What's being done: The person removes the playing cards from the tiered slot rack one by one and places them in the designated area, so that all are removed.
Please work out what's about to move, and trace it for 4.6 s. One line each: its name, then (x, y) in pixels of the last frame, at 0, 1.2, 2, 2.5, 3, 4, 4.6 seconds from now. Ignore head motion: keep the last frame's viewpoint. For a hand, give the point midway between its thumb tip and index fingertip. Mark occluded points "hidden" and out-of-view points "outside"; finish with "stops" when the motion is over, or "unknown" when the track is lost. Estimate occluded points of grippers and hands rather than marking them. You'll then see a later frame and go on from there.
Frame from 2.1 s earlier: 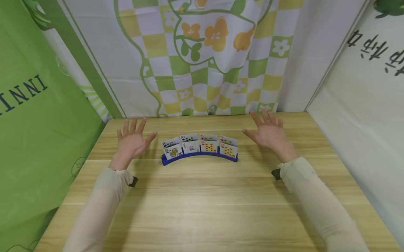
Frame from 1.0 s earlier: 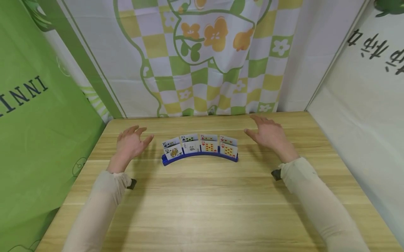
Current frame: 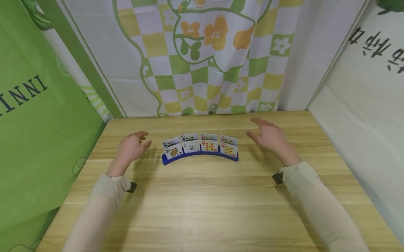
left hand: (153, 137) (153, 145) (153, 149) (155, 152) (158, 154) (162, 157) (164, 159)
right hand: (252, 125) (251, 130) (251, 135) (251, 138) (250, 142) (245, 147) (242, 149)

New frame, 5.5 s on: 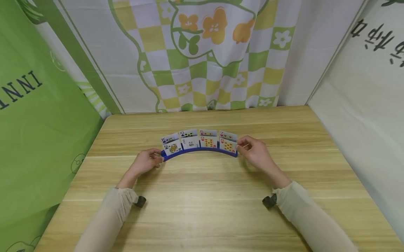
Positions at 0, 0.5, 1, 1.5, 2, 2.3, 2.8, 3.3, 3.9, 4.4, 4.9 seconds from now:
eight of hearts playing card: (229, 146) (228, 146) (235, 150) (239, 150) (246, 150) (252, 149) (252, 139) (251, 137) (248, 135) (247, 135) (241, 138)
right hand: (239, 145) (238, 145) (243, 142) (247, 140) (255, 139) (261, 137) (261, 129) (259, 126) (255, 124) (254, 124) (256, 127)

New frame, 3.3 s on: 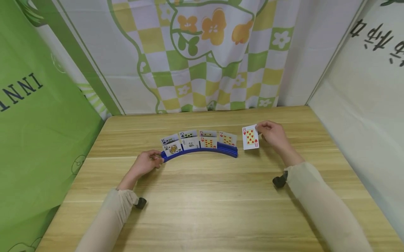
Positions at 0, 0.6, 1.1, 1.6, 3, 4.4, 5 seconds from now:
eight of hearts playing card: (251, 137) (248, 135) (247, 135) (240, 139) stops
right hand: (258, 127) (255, 125) (254, 125) (256, 127) (256, 131) (249, 135) (244, 136)

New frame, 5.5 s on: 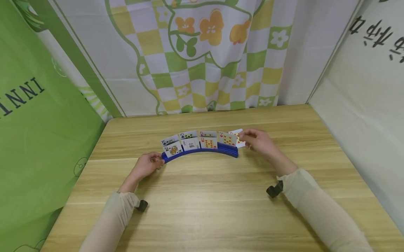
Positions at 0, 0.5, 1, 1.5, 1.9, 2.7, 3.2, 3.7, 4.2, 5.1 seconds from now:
seven of hearts playing card: (227, 139) (227, 139) (227, 139) (229, 138) (231, 137) (238, 135) (244, 133) (249, 132) (251, 133) (254, 136)
right hand: (242, 136) (239, 138) (238, 139) (240, 137) (242, 132) (247, 127) (252, 123) (256, 123) (258, 124) (262, 128)

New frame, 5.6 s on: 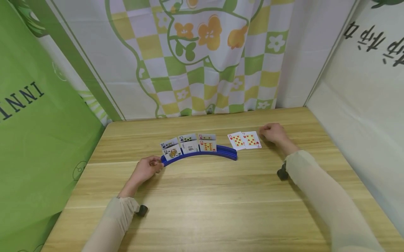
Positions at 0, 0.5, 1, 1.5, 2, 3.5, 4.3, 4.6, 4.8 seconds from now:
right hand: (262, 131) (261, 130) (259, 131) (253, 134) (249, 136) (236, 140) (230, 141) (228, 142) (225, 142)

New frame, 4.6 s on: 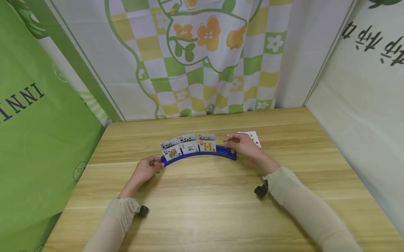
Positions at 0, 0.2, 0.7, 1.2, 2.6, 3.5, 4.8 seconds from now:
nine of hearts playing card: (207, 146) (207, 146) (207, 146) (207, 146) (210, 145) (215, 152) (232, 144)
right hand: (227, 142) (225, 142) (223, 143) (220, 143) (220, 143) (224, 142) (240, 134)

